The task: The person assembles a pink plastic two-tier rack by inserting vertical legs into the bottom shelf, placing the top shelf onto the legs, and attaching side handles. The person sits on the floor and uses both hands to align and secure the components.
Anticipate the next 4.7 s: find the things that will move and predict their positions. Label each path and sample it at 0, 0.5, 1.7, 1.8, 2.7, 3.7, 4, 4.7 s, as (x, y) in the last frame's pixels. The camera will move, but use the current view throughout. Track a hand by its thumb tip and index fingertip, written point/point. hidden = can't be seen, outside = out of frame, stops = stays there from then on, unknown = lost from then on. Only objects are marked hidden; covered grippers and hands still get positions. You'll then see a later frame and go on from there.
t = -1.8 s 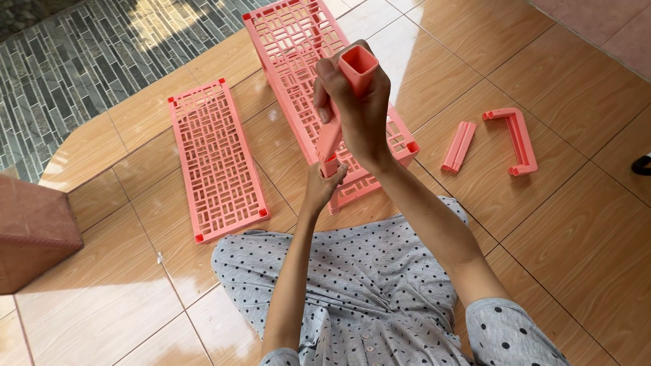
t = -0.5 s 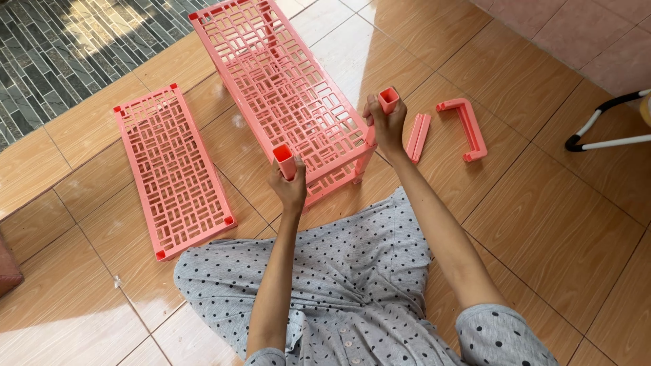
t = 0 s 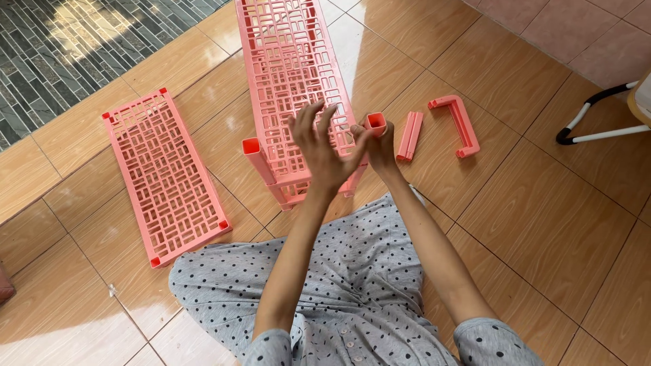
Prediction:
pink two-tier lattice rack: (293, 91) (302, 89) (325, 96) (321, 98) (297, 100) (295, 131) (300, 126) (299, 127)
pink square tube leg: (373, 132) (376, 144) (349, 163) (332, 168) (232, 171) (144, 159) stops
left hand: (368, 134)/(332, 110) (390, 131)/(382, 127) (365, 153)/(350, 144) (348, 157)/(336, 148) (236, 157)/(242, 165) (234, 132)/(216, 131) (318, 138)/(297, 125) (321, 144)/(310, 125)
right hand: (355, 127)/(363, 137) (376, 131)/(361, 131) (341, 166)/(324, 167) (319, 173)/(314, 165) (317, 159)/(308, 137) (390, 109)/(393, 111) (431, 133)/(435, 130) (406, 163)/(412, 154)

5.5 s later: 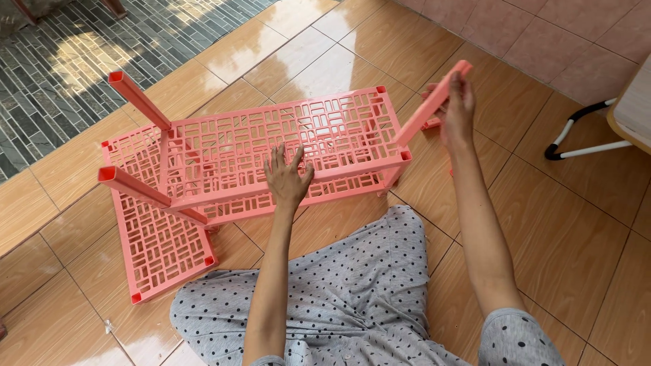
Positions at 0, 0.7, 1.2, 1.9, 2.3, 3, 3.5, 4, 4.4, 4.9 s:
pink square tube leg: (432, 104) (405, 123) (422, 115) (420, 118) (424, 110) (427, 111) (425, 110) (427, 114) (419, 121) (424, 130)
left hand: (309, 165)/(301, 146) (407, 132)/(398, 113) (418, 125)/(412, 98) (419, 134)/(410, 110) (444, 114)/(428, 94) (446, 112)/(429, 115) (440, 105)/(429, 110) (442, 106)/(431, 111) (436, 111)/(424, 117) (380, 151)/(354, 139)
right hand: (457, 78)/(447, 80) (397, 147)/(399, 137) (401, 140)/(402, 134) (400, 137)/(401, 121) (404, 114)/(402, 110) (439, 114)/(415, 116) (431, 111)/(412, 114) (427, 112)/(409, 114) (423, 118)/(404, 117) (405, 130)/(405, 139)

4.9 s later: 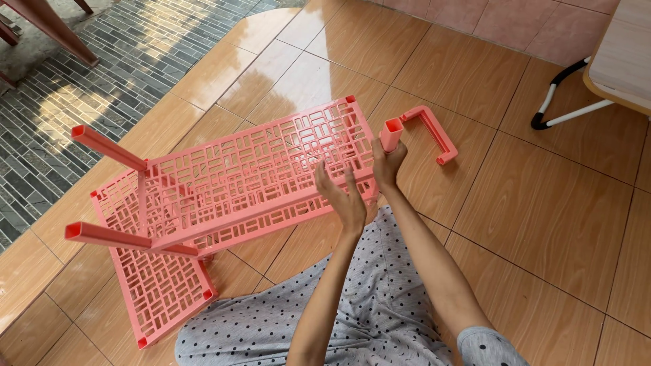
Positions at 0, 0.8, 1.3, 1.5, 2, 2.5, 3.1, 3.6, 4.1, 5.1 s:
pink two-tier lattice rack: (262, 178) (263, 127) (256, 135) (252, 131) (235, 147) (225, 157) stops
pink square tube leg: (389, 140) (280, 193) (261, 201) (252, 204) (191, 228) (180, 246) stops
pink square tube leg: hidden (377, 163) (377, 163) (377, 163) (371, 155) (300, 169) (299, 183) stops
left hand: (349, 170)/(322, 161) (268, 190)/(283, 175) (273, 196)/(286, 191) (261, 203)/(276, 204) (191, 233)/(218, 221) (251, 214)/(232, 213) (311, 193)/(307, 175) (325, 184)/(318, 180) stops
right hand: (375, 139)/(377, 148) (273, 185)/(295, 167) (383, 156)/(382, 143) (387, 183)/(369, 173) (381, 142)/(381, 140) (321, 121)/(319, 124) (285, 152)/(304, 159) (300, 154)/(302, 171) (300, 159)/(300, 175) (302, 161)/(300, 177)

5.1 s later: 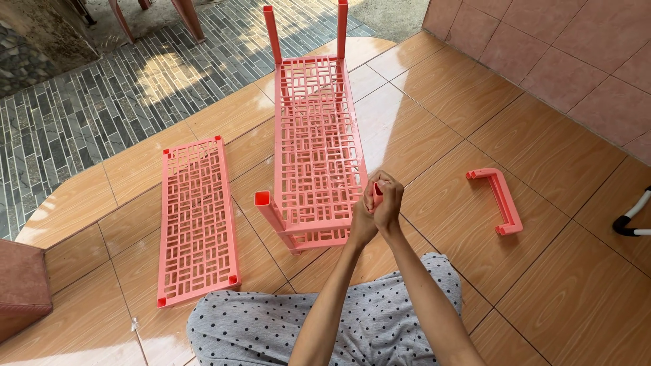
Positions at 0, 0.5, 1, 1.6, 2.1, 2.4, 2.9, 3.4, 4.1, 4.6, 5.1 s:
pink two-tier lattice rack: (318, 147) (318, 147) (354, 153) (341, 159) (347, 153) (348, 149) (348, 160) (316, 192) (312, 219) stops
pink lattice shelf panel: (197, 219) (197, 219) (197, 219) (197, 219) (195, 224) (176, 216) (64, 139) (227, 105) (292, 146) (289, 141) (295, 147)
pink square tube leg: (376, 196) (375, 199) (378, 211) (302, 221) (205, 265) stops
left hand: (387, 206)/(383, 202) (387, 208)/(385, 202) (349, 241)/(341, 226) (218, 271)/(220, 286) (222, 262)/(225, 265) (189, 242)/(190, 236) (109, 229)/(102, 215) (160, 193)/(169, 165) (146, 213)/(155, 190) (151, 205)/(156, 187) (158, 202)/(165, 191)
right hand: (382, 178)/(373, 191) (383, 176)/(373, 194) (395, 190)/(381, 207) (286, 215)/(299, 206) (345, 202)/(350, 191) (349, 186)/(370, 181) (339, 200)/(362, 196) (304, 238)/(305, 238) (448, 122)/(438, 110) (413, 120)/(427, 106) (414, 128)/(427, 114)

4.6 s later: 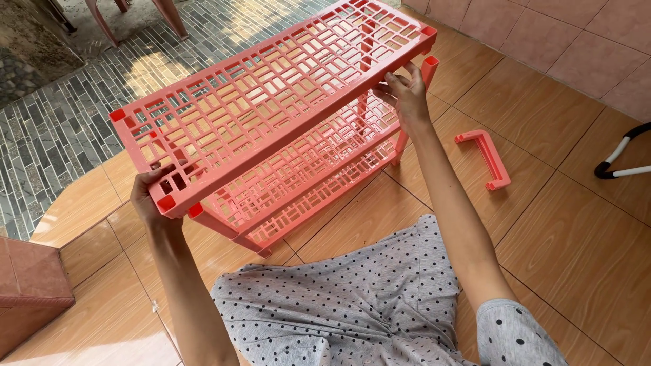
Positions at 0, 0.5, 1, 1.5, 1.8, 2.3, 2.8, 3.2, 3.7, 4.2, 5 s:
pink two-tier lattice rack: (305, 171) (305, 171) (305, 171) (317, 144) (319, 143) (323, 142) (321, 152) (319, 156) (324, 132) (314, 145) (313, 151)
pink lattice shelf panel: (277, 97) (283, 104) (286, 103) (297, 72) (300, 68) (303, 68) (305, 75) (316, 78) (314, 59) (294, 90) (299, 92)
left hand: (158, 172)/(159, 158) (163, 171)/(168, 162) (157, 195)/(172, 180) (147, 124)/(160, 129) (152, 120)/(162, 119) (153, 121)/(163, 120) (142, 109)/(133, 132) (331, 106)/(284, 113) (316, 132)/(305, 136) (271, 150)/(278, 142) (285, 137)/(249, 127)
right hand: (389, 72)/(401, 59) (391, 80)/(402, 68) (443, 37)/(454, 29) (450, 53)/(447, 51) (463, 51)/(448, 58) (469, 53)/(449, 59) (467, 93)/(449, 109) (459, 125)/(443, 133) (351, 162)/(341, 151) (376, 112)/(387, 102) (372, 108)/(379, 99)

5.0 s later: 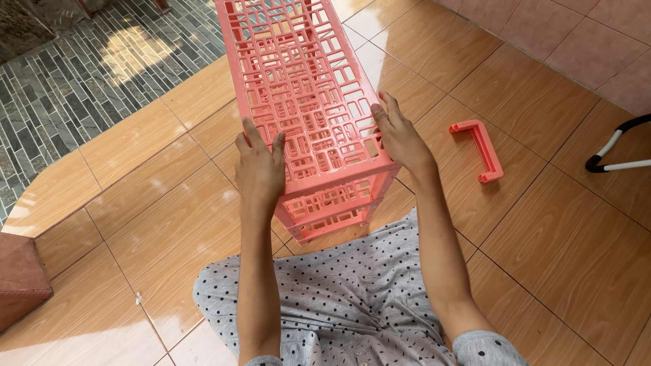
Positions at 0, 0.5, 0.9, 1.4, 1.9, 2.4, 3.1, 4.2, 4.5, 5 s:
pink two-tier lattice rack: (310, 142) (310, 142) (310, 142) (310, 142) (310, 142) (310, 142) (310, 142) (321, 160) (307, 159) (329, 156)
pink lattice shelf panel: (300, 86) (304, 85) (302, 87) (297, 78) (295, 84) (306, 91) (300, 95) (309, 91) (312, 84) (324, 70)
left hand: (281, 130)/(243, 118) (281, 130)/(238, 117) (411, 111)/(399, 78) (415, 115)/(405, 123) (411, 124)/(407, 119) (288, 143)/(307, 141) (318, 166)/(305, 188) (261, 121)/(245, 117) (311, 134)/(313, 133) (212, 130)/(199, 121)
right hand: (374, 101)/(381, 91) (370, 101)/(381, 80) (386, 107)/(381, 100) (373, 141)/(370, 128) (371, 140)/(370, 135) (294, 104)/(313, 145) (203, 195)/(244, 204) (274, 206)/(274, 185) (368, 189)/(364, 168) (487, 106)/(494, 87)

